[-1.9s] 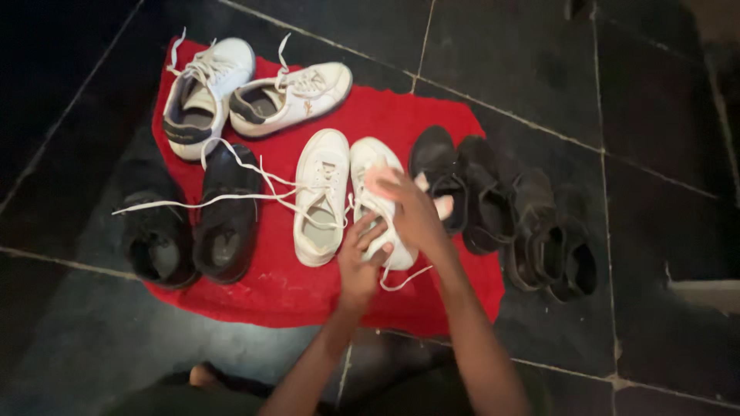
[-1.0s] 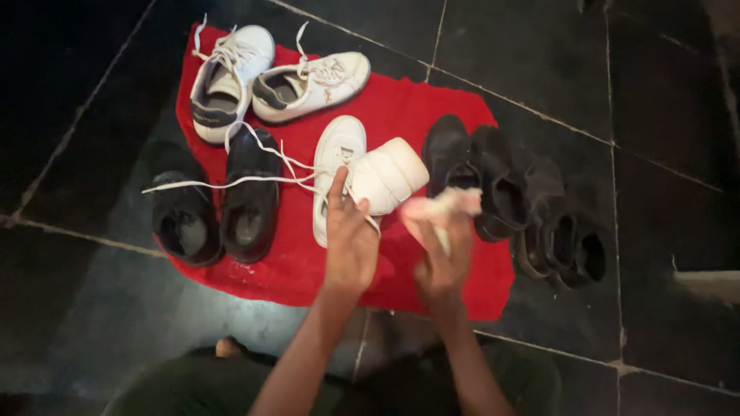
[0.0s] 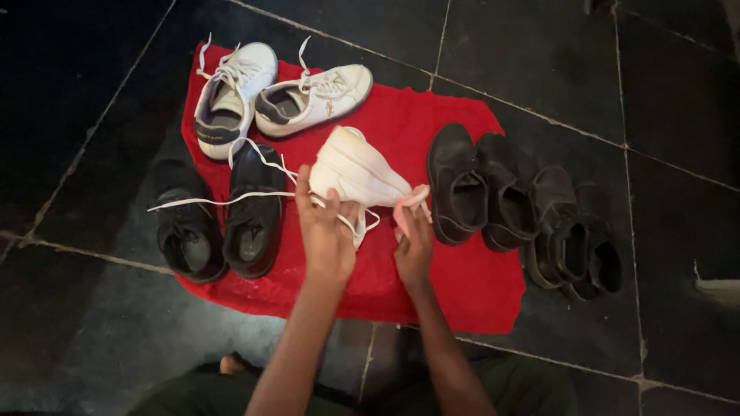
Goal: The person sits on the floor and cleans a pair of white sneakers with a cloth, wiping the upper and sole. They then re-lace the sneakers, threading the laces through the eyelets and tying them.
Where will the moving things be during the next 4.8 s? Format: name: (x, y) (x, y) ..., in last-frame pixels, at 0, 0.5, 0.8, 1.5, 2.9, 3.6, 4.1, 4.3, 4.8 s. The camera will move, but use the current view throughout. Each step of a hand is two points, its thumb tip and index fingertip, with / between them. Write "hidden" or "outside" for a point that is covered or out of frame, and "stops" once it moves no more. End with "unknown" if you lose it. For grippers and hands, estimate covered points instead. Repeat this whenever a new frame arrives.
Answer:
plain white sneaker: (358, 173) (359, 170) (369, 156) (365, 158) (381, 137) (354, 163) (360, 174) (360, 170) (391, 185)
pink and white cloth: (412, 206) (421, 187) (424, 193) (416, 192) (449, 192) (374, 208) (425, 258) (429, 222) (390, 224)
white shoelace: (361, 225) (362, 223) (375, 206) (362, 207) (348, 216) (353, 241) (348, 223) (351, 223) (374, 206)
left hand: (334, 193)/(308, 170) (331, 189)/(311, 188) (374, 201)/(324, 170) (381, 220)/(370, 173) (308, 170)/(343, 159) (319, 205)/(343, 187) (313, 200)/(343, 183) (318, 198)/(349, 181) (379, 238)/(375, 224)
right hand: (407, 236)/(406, 207) (407, 213)/(419, 187) (407, 213)/(423, 191) (414, 218)/(422, 186) (473, 193)/(496, 170) (420, 237)/(391, 222) (459, 248)/(438, 237) (458, 238)/(487, 194) (375, 228)/(382, 204)

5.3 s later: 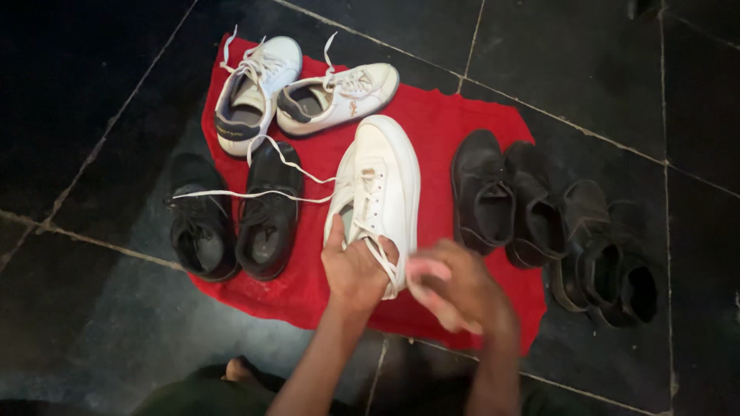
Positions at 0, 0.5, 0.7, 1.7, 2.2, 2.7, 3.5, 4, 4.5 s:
plain white sneaker: (384, 199) (416, 198) (420, 210) (401, 180) (456, 227) (417, 215) (388, 222) (401, 234) (376, 219)
pink and white cloth: (437, 289) (451, 183) (452, 200) (456, 254) (563, 249) (472, 236) (559, 238) (488, 230) (414, 251)
white shoelace: (372, 231) (404, 253) (406, 260) (380, 235) (422, 264) (399, 272) (397, 267) (436, 286) hidden
left hand: (334, 215)/(373, 200) (383, 232)/(419, 227) (384, 237)/(417, 229) (353, 220)/(386, 205) (393, 246)/(419, 240) (373, 249)/(413, 240) (386, 263)/(379, 239) (432, 270)/(421, 238) (357, 219)/(392, 210)
right hand: (424, 280)/(411, 260) (429, 206)/(478, 167) (435, 220)/(463, 180) (460, 274)/(463, 239) (531, 257)/(584, 246) (466, 263)/(480, 232) (549, 244)/(588, 220) (486, 254)/(483, 222) (387, 321)/(379, 306)

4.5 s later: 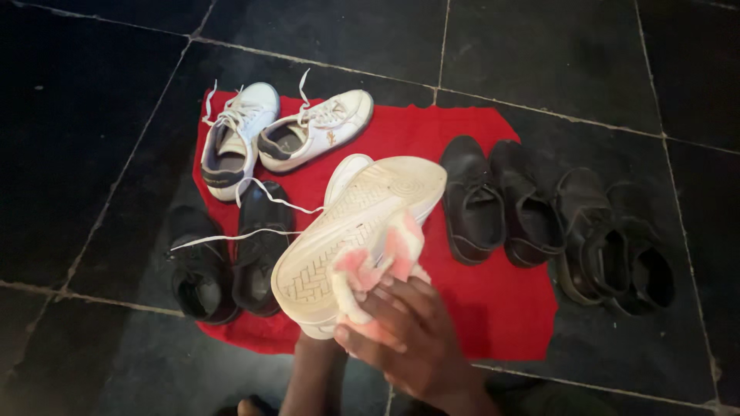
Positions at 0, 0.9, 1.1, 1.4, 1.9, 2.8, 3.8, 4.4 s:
plain white sneaker: (356, 237) (378, 260) (378, 256) (362, 245) (411, 218) (399, 228) (295, 251) (308, 268)
pink and white cloth: (379, 266) (477, 209) (486, 204) (496, 205) (527, 213) (474, 231) (406, 239) (429, 270)
white shoelace: hidden hidden hidden (404, 271) (382, 274) (370, 279) (375, 301) (385, 300)
left hand: (336, 240)/(372, 225) (326, 238)/(382, 228) (339, 258)/(370, 235) (376, 278)/(368, 253) (357, 249)/(368, 233) (334, 240)/(361, 224) (315, 258)/(343, 240) (333, 266)/(357, 249)
right hand: (364, 337)/(348, 324) (475, 241)/(475, 207) (486, 228)/(494, 193) (489, 214)/(502, 193) (516, 227)/(550, 201) (472, 259)/(474, 237) (417, 276)/(407, 248) (435, 261)/(443, 237)

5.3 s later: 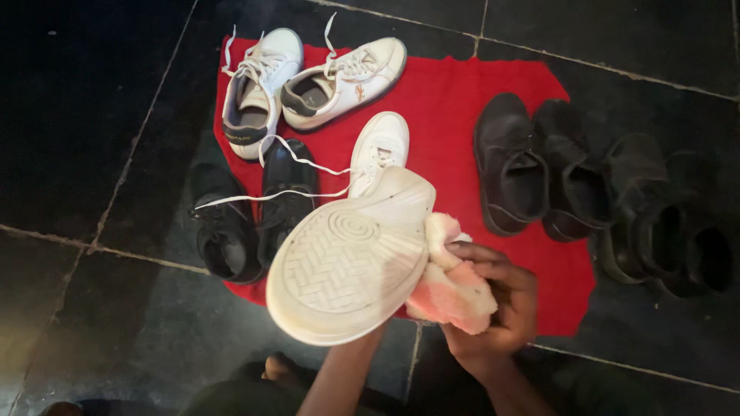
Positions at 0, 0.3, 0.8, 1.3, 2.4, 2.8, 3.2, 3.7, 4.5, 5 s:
plain white sneaker: (353, 257) (378, 245) (383, 203) (417, 231) (407, 206) (449, 182) (479, 154) (461, 175) (434, 197) (436, 199)
pink and white cloth: (451, 283) (462, 306) (546, 235) (479, 219) (472, 337) (621, 218) stops
white shoelace: hidden hidden (398, 247) hidden hidden (409, 233) (449, 226) (434, 220) (385, 217) (411, 190)
left hand: (342, 228)/(366, 207) (342, 217)/(380, 197) (384, 227)/(375, 204) (441, 254)/(443, 238) (434, 235)/(430, 227) (377, 207)/(398, 197) (417, 220)/(455, 209) (433, 228)/(431, 220) (218, 306)/(249, 334) (272, 356)/(310, 369)
right hand: (429, 297)/(479, 268) (452, 313)/(502, 277) (528, 245)/(577, 218) (471, 247)/(487, 207) (471, 344)/(455, 300) (518, 254)/(559, 194) (469, 203)/(508, 159) (463, 185)/(497, 151) (453, 209)/(466, 202) (475, 214)/(484, 200)

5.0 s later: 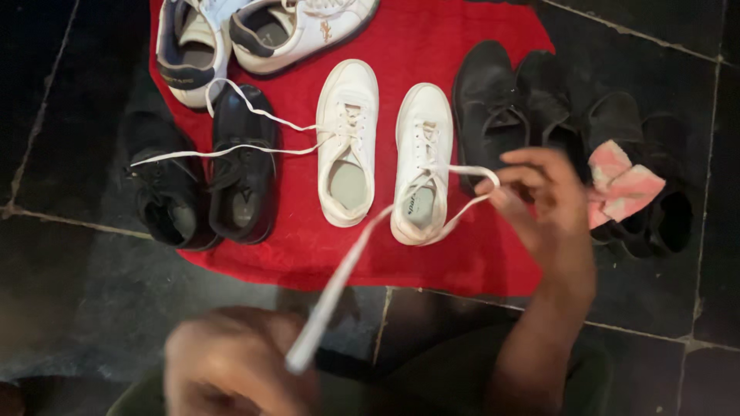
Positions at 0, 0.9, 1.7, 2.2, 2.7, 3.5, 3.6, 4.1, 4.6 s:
white shoelace: (416, 185) (434, 192) (428, 200) (452, 179) (436, 179) (435, 173) stops
left hand: outside (525, 278)/(516, 278) (425, 188)/(416, 183) (444, 184)/(426, 181) (380, 190)/(385, 179) (430, 167)/(416, 172) (432, 167)/(432, 167) (424, 189)/(437, 172) (428, 196)/(436, 174)
right hand: (480, 205)/(490, 188) (459, 226)/(441, 199) (440, 212)/(437, 195) (534, 184)/(536, 202) (449, 171)/(447, 173) (450, 175)/(445, 174) (444, 173)/(439, 171) (433, 190)/(429, 176) (432, 183)/(427, 181)

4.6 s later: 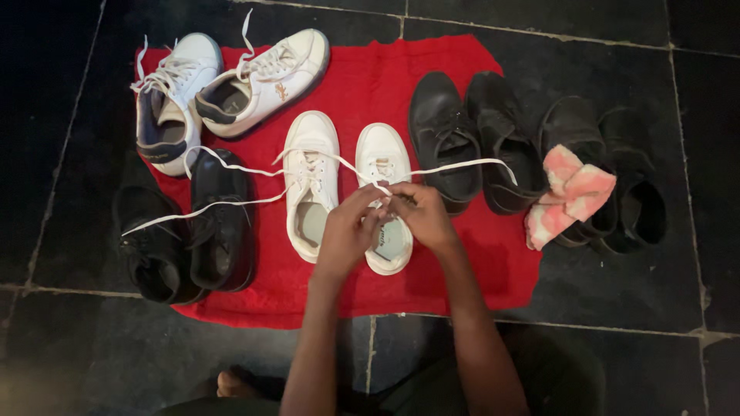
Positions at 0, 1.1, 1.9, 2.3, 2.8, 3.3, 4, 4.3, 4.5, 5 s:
white shoelace: (383, 190) (382, 205) (385, 200) (387, 194) (373, 194) (378, 195) (380, 185) stops
left hand: (377, 213)/(381, 192) (370, 216)/(373, 206) (373, 200)/(371, 203) (380, 201)/(377, 201) (300, 205)/(300, 185) (359, 199)/(369, 216) (349, 185)/(363, 187) (348, 187)/(361, 188) (344, 186)/(356, 188) (335, 186)/(345, 184)
right hand: (387, 200)/(383, 198) (379, 221)/(388, 198) (415, 220)/(417, 206) (421, 201)/(429, 180) (398, 200)/(394, 192) (393, 200)/(392, 190) (403, 177)/(398, 178) (410, 178)/(403, 180) (416, 177)/(411, 179) (438, 176)/(432, 173)

